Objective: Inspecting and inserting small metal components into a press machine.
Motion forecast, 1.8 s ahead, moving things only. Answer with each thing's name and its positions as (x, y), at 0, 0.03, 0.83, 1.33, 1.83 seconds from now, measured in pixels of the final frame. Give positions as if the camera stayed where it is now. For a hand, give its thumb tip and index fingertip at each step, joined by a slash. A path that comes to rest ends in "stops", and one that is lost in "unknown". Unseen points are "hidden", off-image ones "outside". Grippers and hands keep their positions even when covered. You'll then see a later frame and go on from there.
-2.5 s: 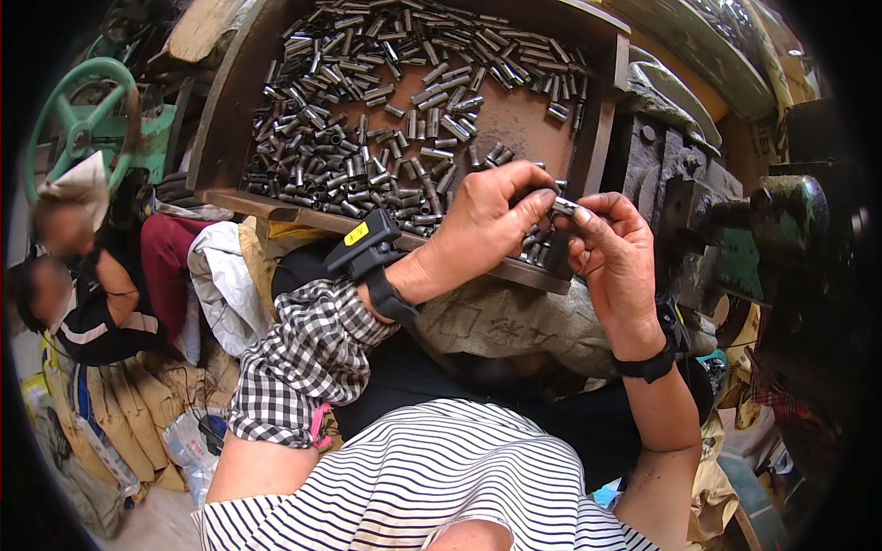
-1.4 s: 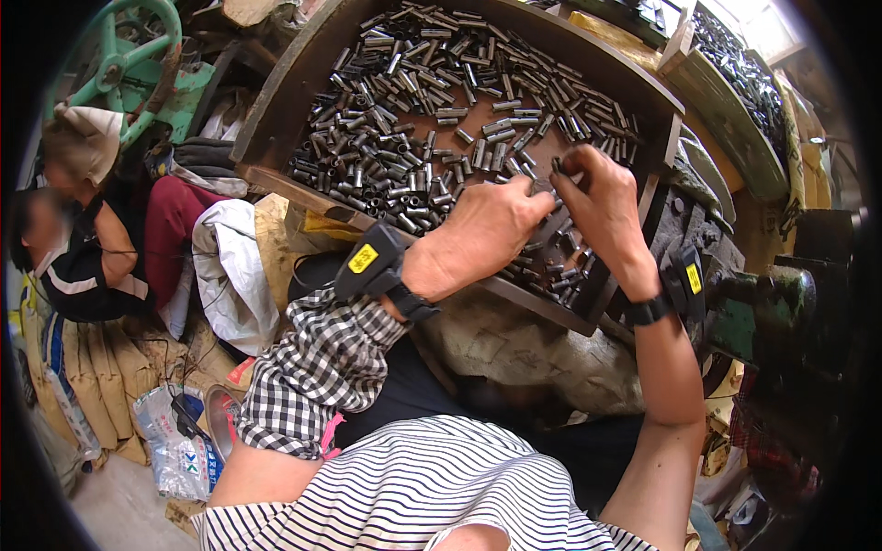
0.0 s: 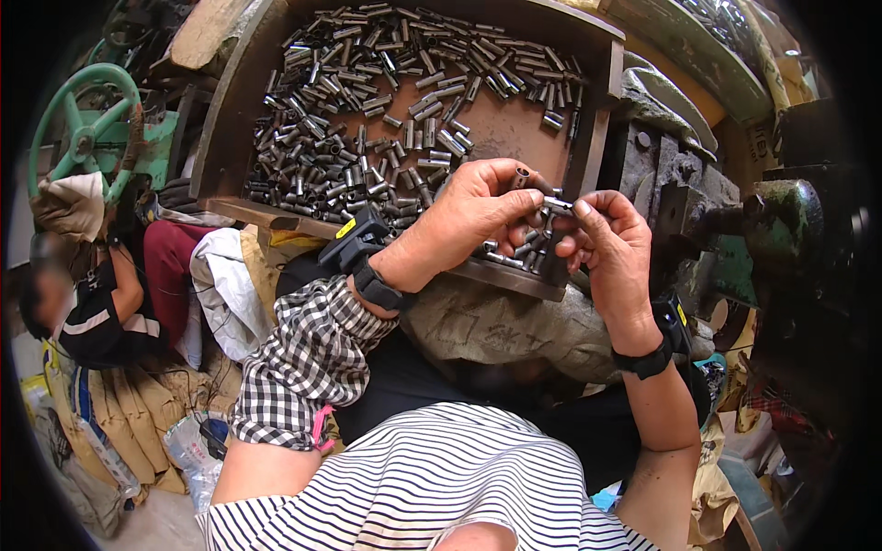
small steel sleeve: (557, 205) (557, 206) (561, 237) (549, 199) (534, 207)
left hand: (539, 192)/(546, 194) (540, 192)/(546, 194) (533, 240)/(565, 198) (543, 195)/(556, 186) (530, 195)/(537, 195)
right hand: (584, 203)/(580, 205) (585, 203)/(579, 204) (571, 220)/(572, 224) (578, 219)/(577, 213) unknown

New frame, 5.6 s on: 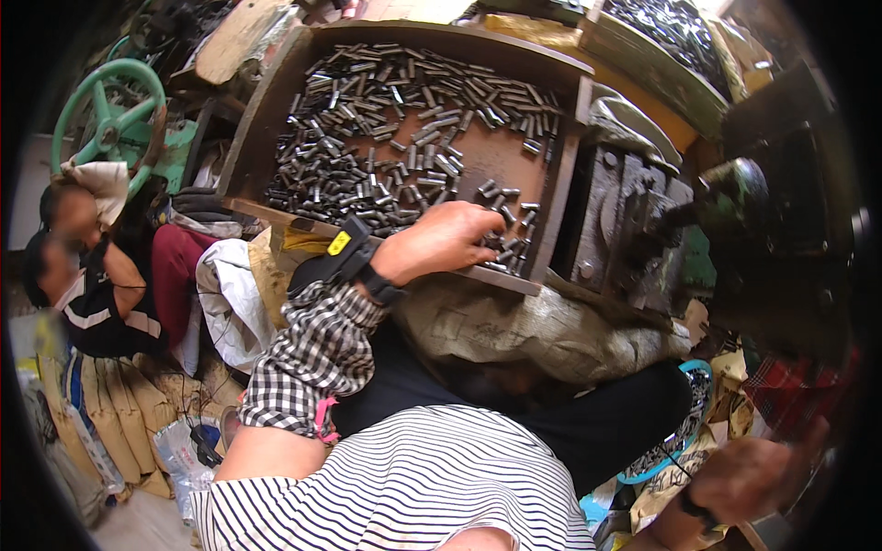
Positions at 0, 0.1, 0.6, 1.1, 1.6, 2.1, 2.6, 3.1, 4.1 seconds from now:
small steel sleeve: hidden hidden hidden (504, 139) (549, 218) (543, 206) (540, 210) (540, 231) hidden
left hand: (492, 254)/(498, 227) (491, 249)/(496, 230) (498, 237)/(502, 231) (497, 231)/(501, 223) (524, 215)/(525, 212) (514, 201)/(524, 196) (520, 204)/(528, 201) (526, 249)/(543, 219) (479, 188)/(483, 170)

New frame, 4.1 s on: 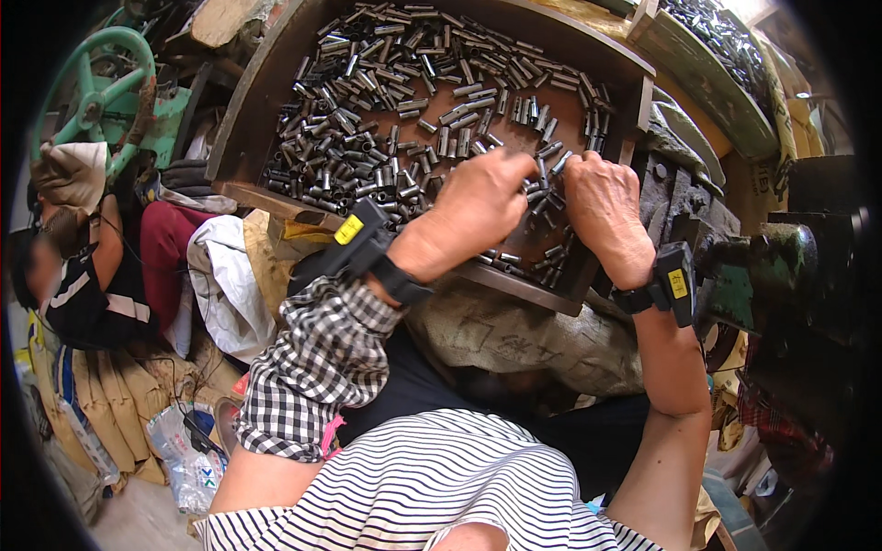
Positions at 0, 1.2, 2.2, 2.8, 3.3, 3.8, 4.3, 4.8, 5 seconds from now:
small steel sleeve: hidden (593, 224) (587, 226) (594, 234) (574, 216) hidden hidden hidden hidden
handful of steel sleeves: hidden (555, 203) (557, 207) (565, 222) (561, 225) (516, 217) (533, 216) (551, 216) (549, 205)
left hand: (523, 189)/(530, 167) (573, 218)/(574, 210) (575, 221)/(576, 218) (574, 241)/(588, 214) (549, 228)/(576, 198) (514, 226)/(517, 205) (514, 221)/(511, 209) (571, 235)/(567, 225) (568, 224)/(565, 217)
right hand: (579, 183)/(580, 178) (592, 235)/(596, 228) (615, 233)/(610, 226) (613, 238)/(613, 230) (588, 218)/(591, 205) (580, 181)/(577, 172) (583, 251)/(593, 236) (609, 235)/(608, 227) (610, 236)/(609, 228)

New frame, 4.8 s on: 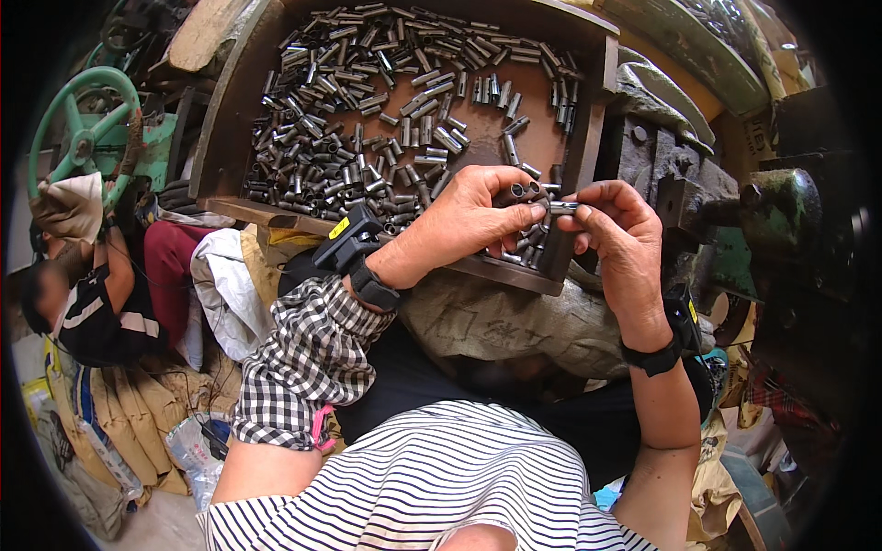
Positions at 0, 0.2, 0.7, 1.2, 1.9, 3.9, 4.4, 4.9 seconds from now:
small steel sleeve: (564, 208) (564, 204) (557, 207) (561, 211) (544, 218) hidden hidden hidden
handful of steel sleeves: (521, 193) (517, 182) (519, 181) (522, 189) (517, 192) (652, 175) (643, 178) (658, 184)
left hand: (543, 210)/(540, 201) (537, 199)/(536, 192) (537, 196)/(539, 198) (541, 202)/(538, 210) (534, 210)/(531, 207) (669, 200)/(665, 192) (652, 197)/(652, 182) (670, 198)/(669, 188)
right hand: (584, 206)/(583, 198) (586, 207)/(584, 199) (584, 206)/(584, 199) (584, 208)/(588, 204) (561, 217)/(563, 209) unknown

